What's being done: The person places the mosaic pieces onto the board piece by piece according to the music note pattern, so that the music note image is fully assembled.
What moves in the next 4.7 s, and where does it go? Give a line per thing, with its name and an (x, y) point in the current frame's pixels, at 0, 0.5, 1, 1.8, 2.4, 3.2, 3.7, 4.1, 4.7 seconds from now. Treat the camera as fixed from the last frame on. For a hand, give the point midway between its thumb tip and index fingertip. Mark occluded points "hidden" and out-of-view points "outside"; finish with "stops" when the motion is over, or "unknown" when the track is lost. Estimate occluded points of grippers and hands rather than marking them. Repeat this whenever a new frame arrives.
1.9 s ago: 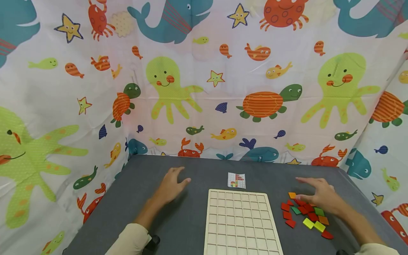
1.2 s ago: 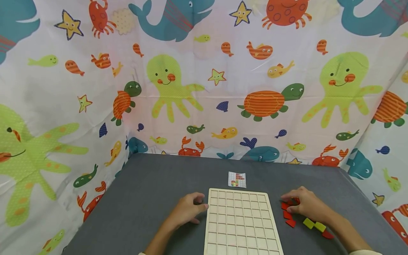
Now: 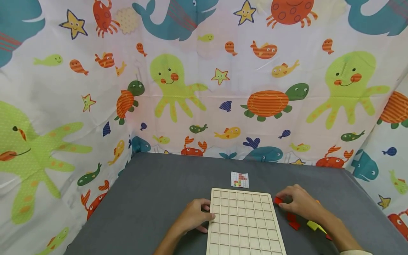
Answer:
red square tile: (278, 200) (262, 196) (251, 195) (243, 195) stops
right hand: (277, 201) (262, 197) (250, 195) (243, 195) (241, 193) (256, 193) (278, 193) (290, 197) (294, 201)

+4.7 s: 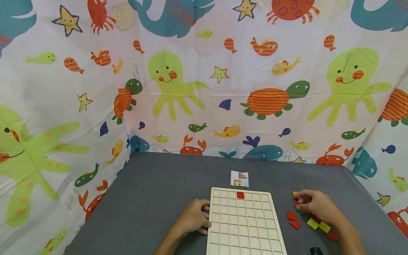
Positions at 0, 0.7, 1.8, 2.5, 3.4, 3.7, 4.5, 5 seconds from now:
red rounded triangle tile: (296, 204) (293, 202) (279, 198) (263, 195) (250, 193) (247, 195) stops
right hand: (294, 200) (291, 202) (276, 199) (262, 197) (249, 195) (248, 195) (257, 193) (273, 192)

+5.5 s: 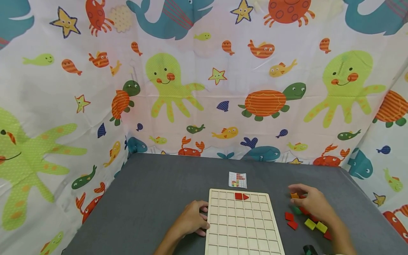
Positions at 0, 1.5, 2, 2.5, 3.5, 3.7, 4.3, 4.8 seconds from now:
red square tile: (303, 201) (303, 201) (302, 200) (295, 196) (266, 195) (261, 195) (248, 197) (243, 200)
right hand: (288, 193) (301, 198) (301, 198) (293, 195) (265, 194) (259, 195) (248, 196) (242, 199)

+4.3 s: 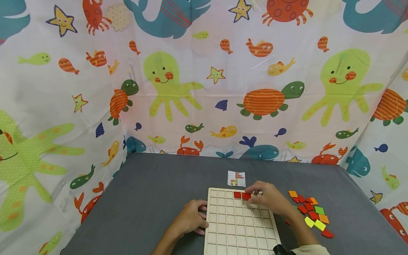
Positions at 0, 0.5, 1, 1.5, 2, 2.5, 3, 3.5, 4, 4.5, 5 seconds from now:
red square tile: (247, 196) (242, 199) (238, 202) stops
red square tile: (288, 215) (288, 215) (288, 215) (288, 215) (288, 215) (288, 215) (288, 215) (287, 214) (287, 208) (284, 207) (278, 203)
right hand: (247, 195) (241, 198) (239, 200) unknown

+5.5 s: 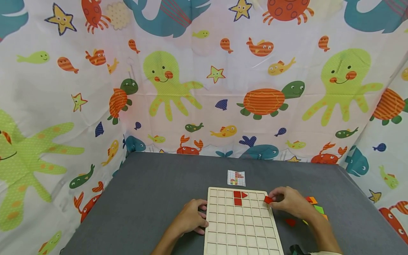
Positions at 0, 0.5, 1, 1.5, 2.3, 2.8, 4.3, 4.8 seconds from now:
red square tile: (268, 200) (258, 198) (251, 201) (248, 203) stops
right hand: (269, 201) (259, 199) (252, 202) (250, 204) (248, 202) (258, 199) (295, 198) (293, 197)

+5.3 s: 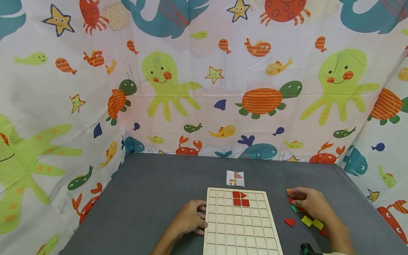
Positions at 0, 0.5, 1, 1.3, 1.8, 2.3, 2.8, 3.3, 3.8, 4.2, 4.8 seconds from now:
red rounded triangle tile: (291, 200) (290, 199) (278, 197) (269, 197) (257, 199) (253, 202) stops
right hand: (289, 197) (288, 199) (276, 198) (266, 197) (254, 200) (251, 203) (252, 202) (259, 198) (276, 191) (294, 196) (299, 205)

